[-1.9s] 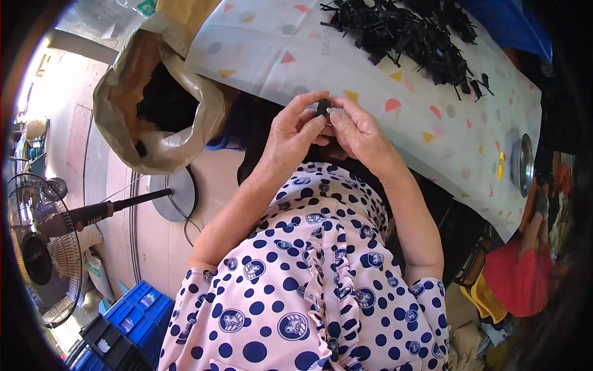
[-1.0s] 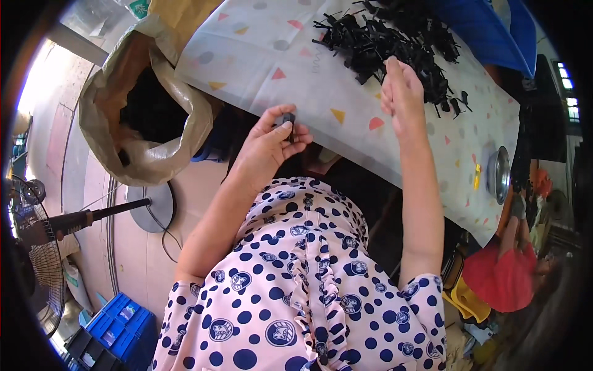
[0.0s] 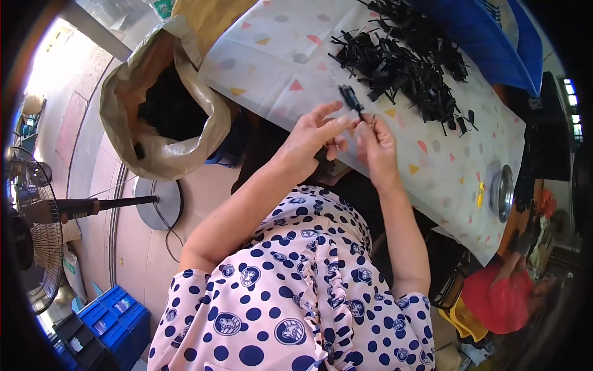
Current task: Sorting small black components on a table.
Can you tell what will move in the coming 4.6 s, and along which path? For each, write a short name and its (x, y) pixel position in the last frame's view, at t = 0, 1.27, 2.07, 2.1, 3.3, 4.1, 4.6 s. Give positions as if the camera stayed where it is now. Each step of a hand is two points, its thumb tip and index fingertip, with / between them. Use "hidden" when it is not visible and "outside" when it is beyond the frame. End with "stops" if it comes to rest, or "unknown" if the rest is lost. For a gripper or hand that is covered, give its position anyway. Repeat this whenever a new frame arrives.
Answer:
small black plastic component: (351, 98) (333, 140) (333, 147) (334, 148) (289, 135) hidden hidden
small black plastic component: hidden (328, 106) (328, 106) (328, 106) (328, 106) (322, 142) (327, 170)
small metal trimming blade: hidden (334, 141) (356, 136) (355, 137) (296, 132) hidden hidden
left hand: (343, 117)/(345, 111) (323, 147)/(336, 129) (329, 149)/(336, 132) (332, 152)/(339, 135) (292, 145)/(289, 125) (305, 128)/(314, 129) (322, 164)/(330, 161)
right hand: (363, 123)/(356, 122) (334, 141)/(324, 135) (347, 143)/(341, 144) (347, 142)/(341, 144) (297, 138)/(293, 138) (336, 150)/(336, 138) (333, 177)/(336, 159)

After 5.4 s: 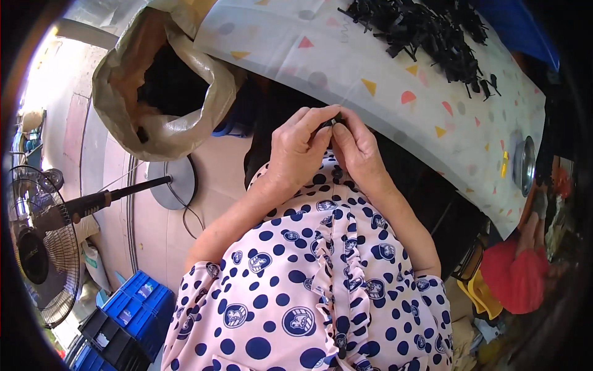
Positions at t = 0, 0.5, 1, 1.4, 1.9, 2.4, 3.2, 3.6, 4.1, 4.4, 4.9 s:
small black plastic component: (332, 123) (308, 98) (332, 121) (323, 129) (301, 121) (282, 115) hidden hidden hidden hidden hidden
small metal trimming blade: (334, 122) (340, 115) (353, 110) (333, 114) (311, 120) (289, 111) hidden hidden hidden hidden hidden
left hand: (327, 129)/(334, 108) (313, 110)/(313, 89) (327, 125)/(333, 102) (329, 143)/(334, 112) (309, 132)/(306, 113) (286, 122)/(285, 107) (300, 106)/(306, 95) (339, 125)/(344, 119) stops
right hand: (336, 123)/(327, 111) (339, 120)/(334, 111) (348, 116)/(342, 116) (329, 130)/(328, 133) (315, 123)/(308, 132) (295, 118)/(294, 118) (422, 61)/(425, 66) (435, 56)/(432, 61) (449, 67)/(450, 63) (445, 65)/(444, 56) (439, 61)/(435, 52)

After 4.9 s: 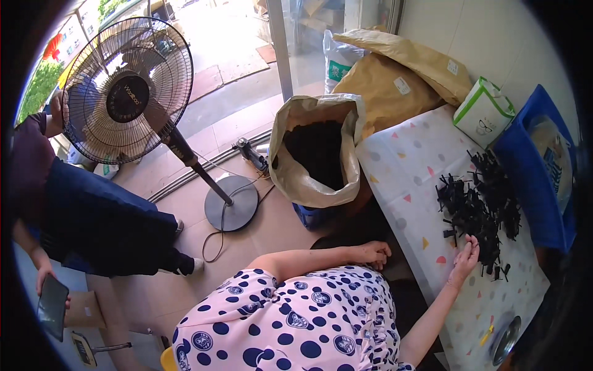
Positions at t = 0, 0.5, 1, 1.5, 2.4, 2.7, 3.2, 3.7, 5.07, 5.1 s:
small black plastic component: hidden hidden hidden (403, 239) (394, 257) (388, 255) (385, 257) (389, 253) (390, 265) (390, 265)
small metal trimming blade: hidden hidden hidden hidden (406, 261) (399, 261) (389, 260) (395, 256) (406, 263) (406, 263)
left hand: (384, 258)/(389, 257) (383, 257)/(388, 256) (384, 262)/(389, 260) (394, 261)/(407, 224) (386, 266)/(399, 250) (388, 264)/(396, 253) (382, 267)/(389, 256) (388, 259)/(394, 249) (391, 261)/(401, 261) (391, 261)/(401, 261)
right hand: (470, 243)/(471, 236) (467, 243)/(467, 238) (468, 249)/(468, 244) (404, 264)/(400, 261) (400, 259)/(398, 257) (400, 260)/(393, 261) (391, 264)/(387, 264) (395, 260)/(393, 257) (399, 263)/(393, 256) (399, 263)/(393, 256)

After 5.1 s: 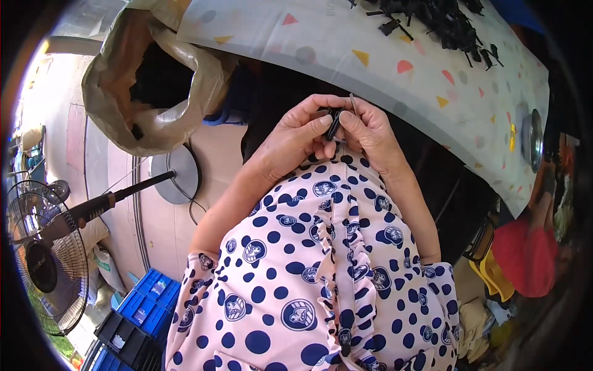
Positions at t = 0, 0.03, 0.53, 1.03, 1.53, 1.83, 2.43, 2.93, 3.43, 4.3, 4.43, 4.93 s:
small black plastic component: (332, 122) (332, 121) (327, 102) (324, 105) (324, 125) hidden hidden hidden hidden hidden hidden hidden
small black plastic component: (389, 27) (389, 27) (389, 27) (389, 27) (389, 27) (406, 34) (404, 60) (376, 60) (336, 89) (339, 97) (334, 97) (310, 99)
small metal trimming blade: (353, 103) (353, 103) (335, 102) (327, 104) hidden hidden hidden hidden (343, 94) (335, 97) (334, 98) (354, 95)
left hand: (330, 115)/(344, 105) (329, 115)/(343, 105) (325, 115)/(331, 91) (320, 113)/(330, 86) (327, 102)/(334, 107) (332, 105)/(336, 105) (397, 71)/(412, 35) (374, 78)/(380, 48) (340, 103)/(347, 78) (330, 106)/(345, 82) (327, 105)/(340, 82) (305, 100)/(315, 81)
right hand: (342, 112)/(329, 105) (341, 111)/(329, 104) (342, 101)/(323, 96) (330, 107)/(317, 92) (408, 39)/(418, 37) (419, 53)/(422, 59) (418, 72)/(416, 80) (411, 70)/(384, 70) (346, 98)/(338, 85) (341, 100)/(333, 87) (338, 102)/(328, 89) (337, 105)/(334, 103)

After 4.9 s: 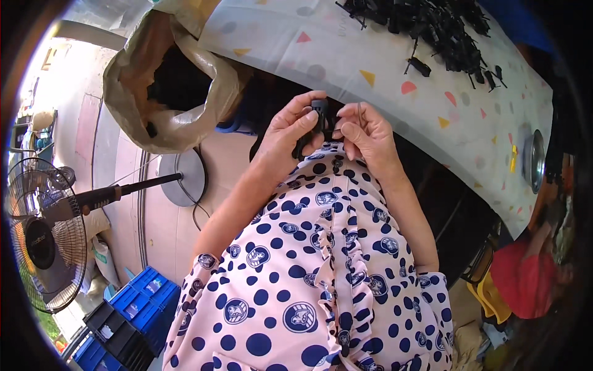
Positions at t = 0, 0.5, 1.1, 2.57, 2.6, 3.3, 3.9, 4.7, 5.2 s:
small black plastic component: (319, 113) (334, 125) (320, 121) hidden hidden hidden hidden hidden hidden
small metal trimming blade: (359, 112) (352, 116) (330, 124) hidden hidden (326, 115) (332, 117) (335, 117) hidden
left hand: (314, 114)/(325, 97) (338, 136)/(345, 114) (327, 133)/(329, 117) (312, 128)/(316, 125) (316, 132)/(320, 129) (315, 128)/(319, 122) (216, 88)/(218, 86) (201, 71)/(198, 64) (158, 41)/(159, 37)
right hand: (343, 121)/(341, 119) (341, 125)/(340, 126) (333, 127)/(329, 130) (329, 111)/(324, 117) (329, 111)/(324, 118) (329, 116)/(326, 122) (335, 120)/(331, 125) (330, 124)/(327, 128) (430, 78)/(436, 69)

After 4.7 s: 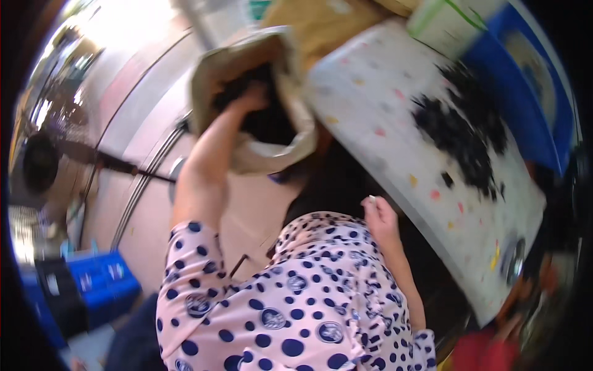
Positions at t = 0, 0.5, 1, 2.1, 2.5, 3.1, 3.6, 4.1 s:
small black plastic component: (447, 179) (447, 179) (406, 207) (372, 208) (375, 210) (372, 198) (377, 219) (379, 204)
small metal trimming blade: (372, 198) hidden hidden (383, 213) (382, 211) (387, 214) (399, 214) hidden
left hand: (264, 103)/(263, 95) (253, 56)/(254, 53) (403, 189)/(407, 191) (376, 218)/(382, 204) (375, 216)/(383, 204) (376, 198)/(387, 187) (385, 220)/(395, 211) (377, 211)/(391, 197)
right hand: (367, 202)/(362, 204) (447, 187)/(454, 182) (417, 213)/(422, 199) (384, 218)/(381, 215) (381, 215)/(381, 214) (393, 213)/(387, 211) (390, 216)/(382, 209) (396, 210)/(381, 203)

